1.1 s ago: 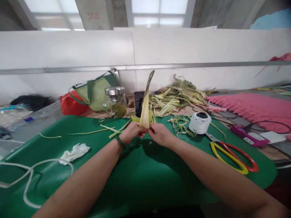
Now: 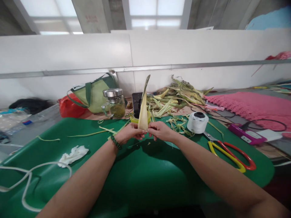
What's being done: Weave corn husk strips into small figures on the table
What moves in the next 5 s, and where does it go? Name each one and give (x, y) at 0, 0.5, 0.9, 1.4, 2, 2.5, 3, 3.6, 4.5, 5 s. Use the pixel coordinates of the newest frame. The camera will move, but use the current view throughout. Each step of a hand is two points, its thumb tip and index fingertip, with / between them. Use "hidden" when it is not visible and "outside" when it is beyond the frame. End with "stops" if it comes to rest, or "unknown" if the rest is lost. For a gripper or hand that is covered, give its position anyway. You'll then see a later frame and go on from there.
pale corn husk leaf: (144, 110) (141, 109) (136, 110) (139, 109) (142, 117) (144, 110) (131, 113) (107, 96) (141, 109) (142, 109)
left hand: (148, 133)/(146, 134) (145, 133)/(146, 135) (143, 133)/(144, 135) (144, 133)/(145, 135) (149, 130)/(148, 134) (147, 126)/(145, 133) (124, 117)/(116, 129) (123, 112)/(119, 116) (147, 131)/(148, 128) (148, 132)/(149, 129)
right hand: (147, 131)/(149, 134) (147, 132)/(148, 135) (148, 132)/(148, 133) (147, 131)/(147, 133) (146, 131)/(150, 133) (146, 126)/(150, 132) (159, 119)/(159, 121) (158, 114)/(159, 118) (146, 128)/(149, 127) (146, 126)/(149, 128)

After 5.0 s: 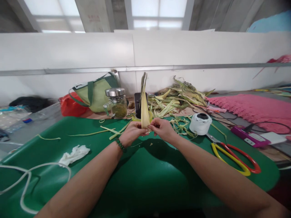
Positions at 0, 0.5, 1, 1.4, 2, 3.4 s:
pale corn husk leaf: (145, 109) (147, 109) (149, 109) (149, 109) (150, 109) (155, 109)
left hand: (151, 132)/(151, 129) (152, 132)/(150, 127) (152, 133)/(148, 135) (151, 133)/(149, 136) (148, 133)/(148, 136) (149, 134)/(149, 139)
right hand: (149, 126)/(152, 128) (147, 130)/(150, 132) (147, 132)/(151, 133) (149, 133)/(151, 135) (149, 133)/(147, 133) (147, 133)/(150, 135)

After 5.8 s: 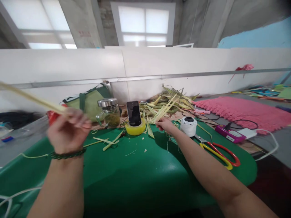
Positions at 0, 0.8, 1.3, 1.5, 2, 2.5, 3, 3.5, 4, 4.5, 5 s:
pale corn husk leaf: (34, 99) (140, 115) (138, 116) (140, 114) (143, 116) (138, 117) (142, 117) (154, 128) (140, 119) (140, 120) (154, 124)
bunch of corn husk strips: (166, 108) (146, 122) stops
left hand: (75, 116)/(78, 125) (145, 136)/(142, 136) (147, 136)/(143, 134) (148, 134)/(143, 135) (149, 137)/(143, 139) (146, 141)/(141, 141) (146, 141)/(141, 140) (141, 142)/(140, 143) (141, 145)/(140, 145) (140, 145)/(140, 146) (141, 146)/(142, 151)
right hand: (155, 123)/(157, 126) (152, 142)/(154, 144) (142, 136)/(146, 139) (142, 136)/(146, 140) (143, 137)/(146, 140) (144, 139)/(148, 141) (142, 139)/(146, 142) (141, 139)/(143, 144) (143, 143)/(145, 145) (142, 143)/(144, 146) (143, 143)/(142, 147)

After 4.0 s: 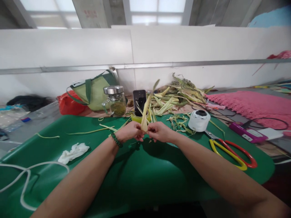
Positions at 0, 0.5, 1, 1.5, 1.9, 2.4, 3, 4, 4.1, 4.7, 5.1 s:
pale corn husk leaf: (146, 109) (146, 110) (161, 115) (163, 132) (164, 139) (94, 102) (123, 89) (154, 99) (162, 110) (150, 98) (149, 106)
narrow corn husk strip: hidden hidden hidden hidden hidden (166, 97) (155, 116) hidden hidden hidden hidden
left hand: (146, 135)/(145, 135) (145, 135)/(145, 136) (146, 137)/(146, 141) (145, 133)/(147, 136) (140, 127)/(141, 133) (87, 109)/(88, 107) (141, 117)/(138, 118) (154, 127)/(150, 131) (154, 127)/(150, 131) (151, 131)/(149, 134) (148, 130)/(149, 134)
right hand: (148, 133)/(150, 136) (147, 133)/(149, 137) (148, 134)/(147, 137) (148, 134)/(150, 137) (150, 131)/(153, 135) (181, 103)/(184, 111) (157, 127)/(163, 132) (148, 126)/(153, 129) (149, 126)/(153, 130) (147, 128)/(151, 132) (149, 128)/(151, 132)

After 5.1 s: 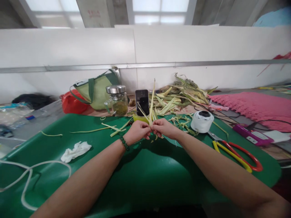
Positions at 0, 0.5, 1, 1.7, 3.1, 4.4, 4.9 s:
pale corn husk leaf: (152, 106) (161, 111) (107, 107) (53, 129) stops
bunch of corn husk strips: (154, 115) (154, 115) (154, 115) (153, 112) (151, 117) (139, 111) (134, 108)
left hand: (150, 130)/(151, 134) (144, 124)/(143, 132) (91, 104)/(93, 108) (154, 122)/(155, 123) (156, 125)/(149, 130) (144, 115)/(146, 114) (141, 110)/(143, 112)
right hand: (151, 128)/(153, 132) (152, 128)/(155, 133) (171, 119)/(174, 123) (152, 127)/(157, 134) (154, 134)/(154, 136) (147, 133)/(151, 136) (143, 137)/(148, 136)

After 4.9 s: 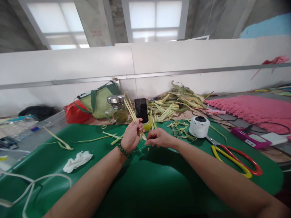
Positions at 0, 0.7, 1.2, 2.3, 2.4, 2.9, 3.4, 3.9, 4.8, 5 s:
bunch of corn husk strips: (134, 116) (140, 119) (137, 113) (130, 119) (133, 119) (140, 122) (136, 117) (137, 117) (139, 117) (140, 117)
left hand: (140, 118)/(142, 120) (144, 123)/(146, 123) (143, 121)/(144, 122) (135, 121)/(135, 122) (137, 122)/(137, 123) (145, 124)/(148, 124) (141, 119)/(141, 122) (143, 120)/(143, 121) (145, 121)/(144, 123) (146, 121)/(146, 124)
right hand: (143, 144)/(148, 143) (147, 138)/(146, 145) (143, 134)/(143, 145) (148, 137)/(156, 139) (151, 143)/(155, 143) (149, 138)/(151, 140) (142, 135)/(148, 142) (141, 136)/(148, 147) (140, 142)/(146, 146) (145, 141)/(147, 146)

